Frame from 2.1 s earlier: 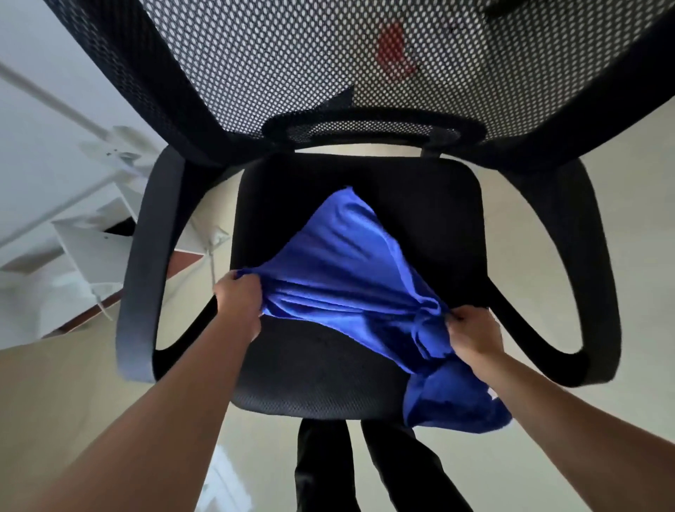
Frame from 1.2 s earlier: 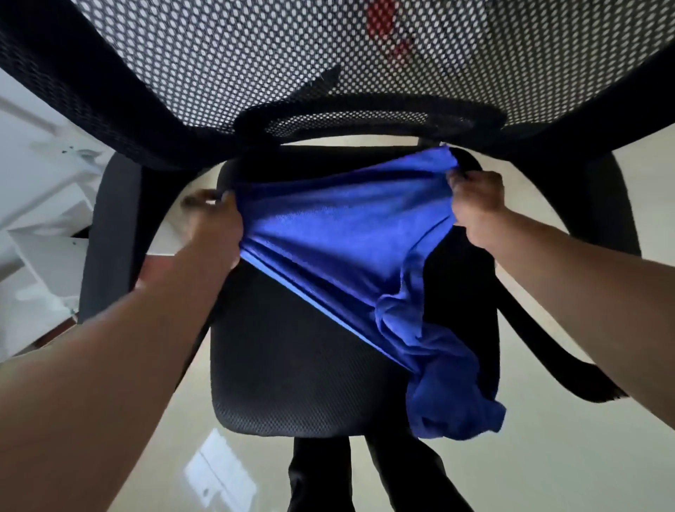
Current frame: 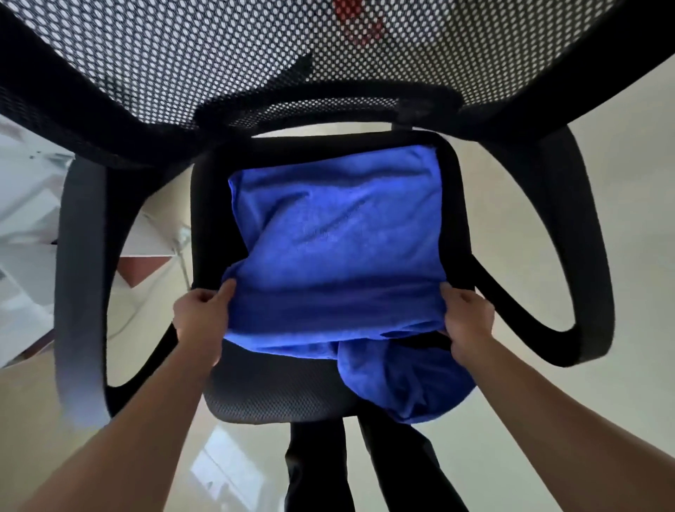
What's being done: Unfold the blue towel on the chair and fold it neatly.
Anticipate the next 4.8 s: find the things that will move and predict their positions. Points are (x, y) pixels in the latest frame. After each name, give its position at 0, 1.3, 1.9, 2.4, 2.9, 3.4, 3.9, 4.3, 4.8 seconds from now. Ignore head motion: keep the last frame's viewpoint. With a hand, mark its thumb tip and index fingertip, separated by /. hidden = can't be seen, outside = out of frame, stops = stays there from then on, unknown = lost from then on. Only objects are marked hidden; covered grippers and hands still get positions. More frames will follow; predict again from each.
blue towel: (346, 269) (339, 277) (342, 284) (347, 272) (340, 279) (335, 285) (348, 315) (349, 292) (342, 280)
left hand: (235, 279)/(229, 299) (267, 238)/(265, 232) (310, 376)/(308, 401) (283, 327)/(286, 322) (304, 355)/(302, 351) (287, 363)/(285, 350) (268, 394)/(249, 404) (233, 297)/(227, 293) (303, 357)/(289, 371)
right hand: (442, 283)/(441, 309) (407, 232)/(406, 211) (414, 385)/(434, 370) (433, 321)/(441, 350) (347, 267)/(372, 291) (345, 264)/(367, 290) (494, 367)/(489, 376) (454, 263)/(450, 280) (428, 364)/(448, 389)

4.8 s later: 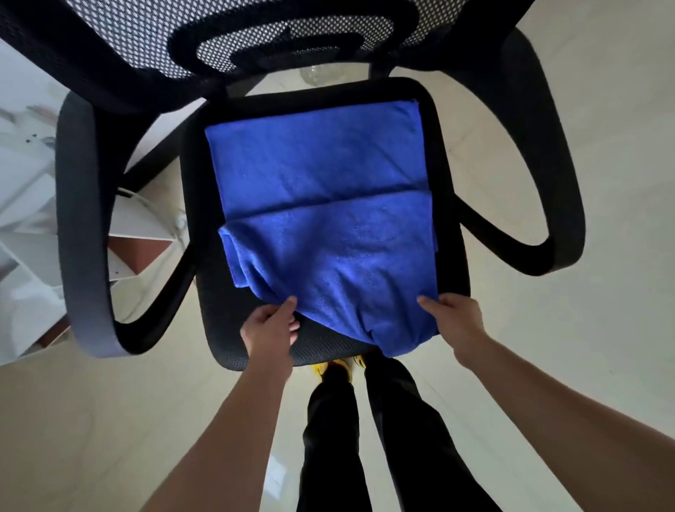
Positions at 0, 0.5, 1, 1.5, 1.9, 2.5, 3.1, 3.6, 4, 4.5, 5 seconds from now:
blue towel: (329, 222) (330, 215) (326, 209) (326, 218) (329, 253) (370, 443) outside (373, 470) (336, 330) (338, 271) (338, 269)
left hand: (299, 299)/(286, 312) (244, 260)/(230, 258) (284, 301)/(269, 300) (272, 278)/(262, 282) (277, 328)/(274, 320) outside outside (210, 468)/(206, 493) (196, 288)/(206, 267) (224, 193)/(224, 189) (221, 193)/(215, 201)
right hand: (419, 299)/(440, 317) (432, 233)/(435, 248) (413, 259)/(426, 271) (421, 277)/(428, 282) (441, 312)/(440, 312) outside/(495, 510) outside (542, 429)/(529, 438) (493, 219)/(471, 233) (431, 159)/(414, 166) (437, 145)/(429, 146)

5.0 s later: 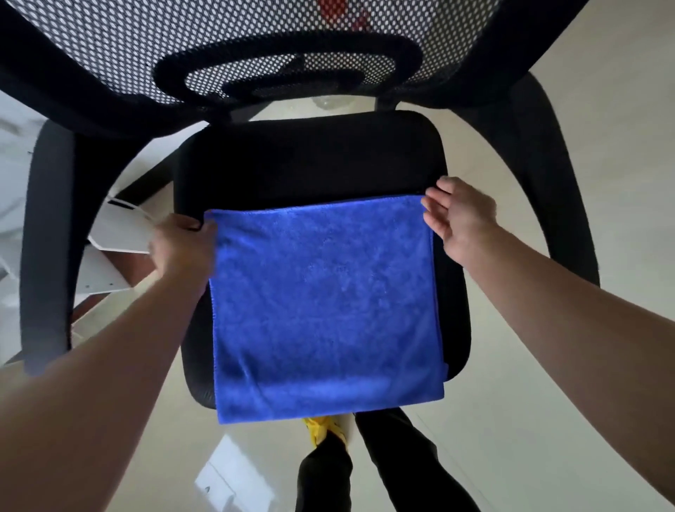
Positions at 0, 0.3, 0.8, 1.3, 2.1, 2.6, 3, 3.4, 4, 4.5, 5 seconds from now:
blue towel: (327, 308) (327, 306) (323, 289) (324, 290) (330, 319) (324, 300) (328, 320) (320, 353) (327, 296) stops
left hand: (212, 220)/(206, 227) (228, 363)/(219, 367) (217, 321)/(215, 328) (237, 349)/(226, 354) (257, 449)/(245, 451) (251, 438)/(253, 425) (243, 454)/(243, 454) (178, 465)/(174, 463) (199, 264)/(209, 262) (262, 242)/(268, 236) (223, 240)/(236, 237)
right hand: (440, 183)/(432, 184) (438, 342)/(439, 358) (430, 305)/(432, 309) (425, 318)/(436, 328) (431, 418)/(436, 421) (427, 403)/(430, 398) (448, 429)/(448, 424) (490, 429)/(492, 432) (441, 252)/(431, 243) (380, 237)/(375, 229) (439, 220)/(429, 212)

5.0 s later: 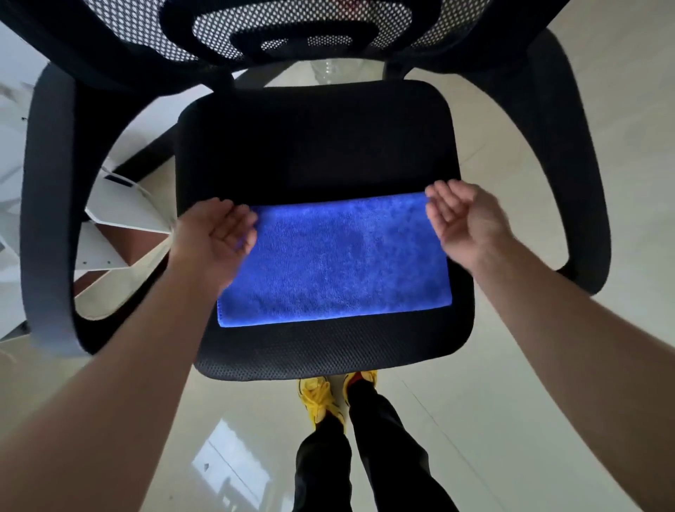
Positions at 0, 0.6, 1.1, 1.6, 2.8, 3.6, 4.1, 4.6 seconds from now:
blue towel: (335, 260) (330, 263) (316, 265) (271, 263) (274, 264) (357, 253) (361, 253) (356, 274)
left hand: (227, 207)/(240, 204) (262, 322)/(252, 265) (250, 305)/(211, 236) (170, 350)/(178, 326) (253, 312)/(236, 231) (318, 218)/(308, 202) (327, 229)/(326, 172) (295, 229)/(318, 214)
right hand: (447, 191)/(437, 184) (424, 261)/(441, 271) (383, 253)/(402, 217) (221, 281)/(235, 238) (308, 289)/(331, 286) (391, 268)/(420, 261) (394, 281)/(408, 269) (411, 295)/(411, 281)

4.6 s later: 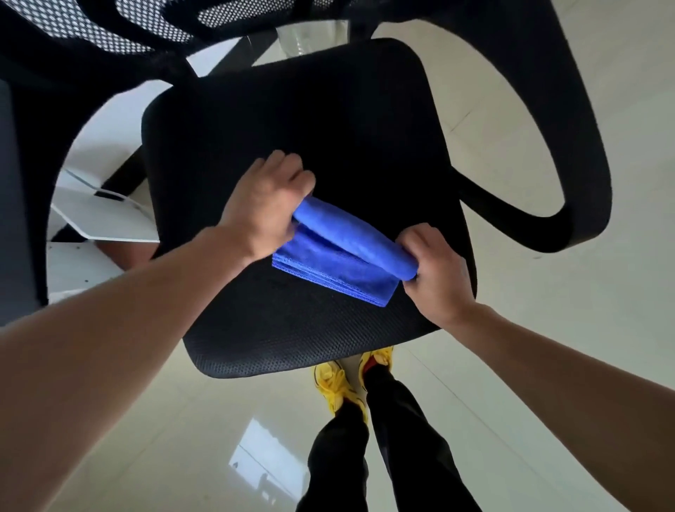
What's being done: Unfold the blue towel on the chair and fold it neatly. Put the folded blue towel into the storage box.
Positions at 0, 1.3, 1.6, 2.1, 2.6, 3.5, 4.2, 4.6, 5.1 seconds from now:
blue towel: (343, 251) (330, 262) (337, 281) (584, 457) hidden hidden hidden hidden hidden
left hand: (273, 214)/(294, 194) (305, 258)/(307, 212) (304, 271)/(317, 220) (365, 346)/(381, 344) outside unknown
right hand: (405, 267)/(402, 252) (356, 322)/(360, 264) (358, 294)/(382, 253) (561, 421)/(562, 374) outside unknown

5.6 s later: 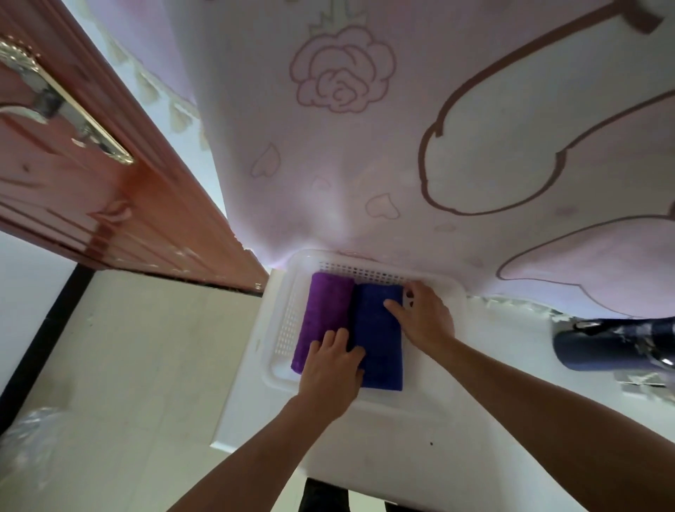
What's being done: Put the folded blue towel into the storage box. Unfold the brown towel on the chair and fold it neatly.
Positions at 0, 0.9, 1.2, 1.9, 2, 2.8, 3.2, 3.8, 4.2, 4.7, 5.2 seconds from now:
blue towel: (378, 336) (359, 341) (359, 354) outside outside hidden hidden hidden hidden hidden hidden
left hand: (367, 363)/(364, 349) (345, 367)/(350, 351) (350, 370)/(348, 363) outside outside unknown
right hand: (387, 299)/(401, 290) (375, 306)/(369, 288) (375, 305)/(365, 289) outside outside unknown

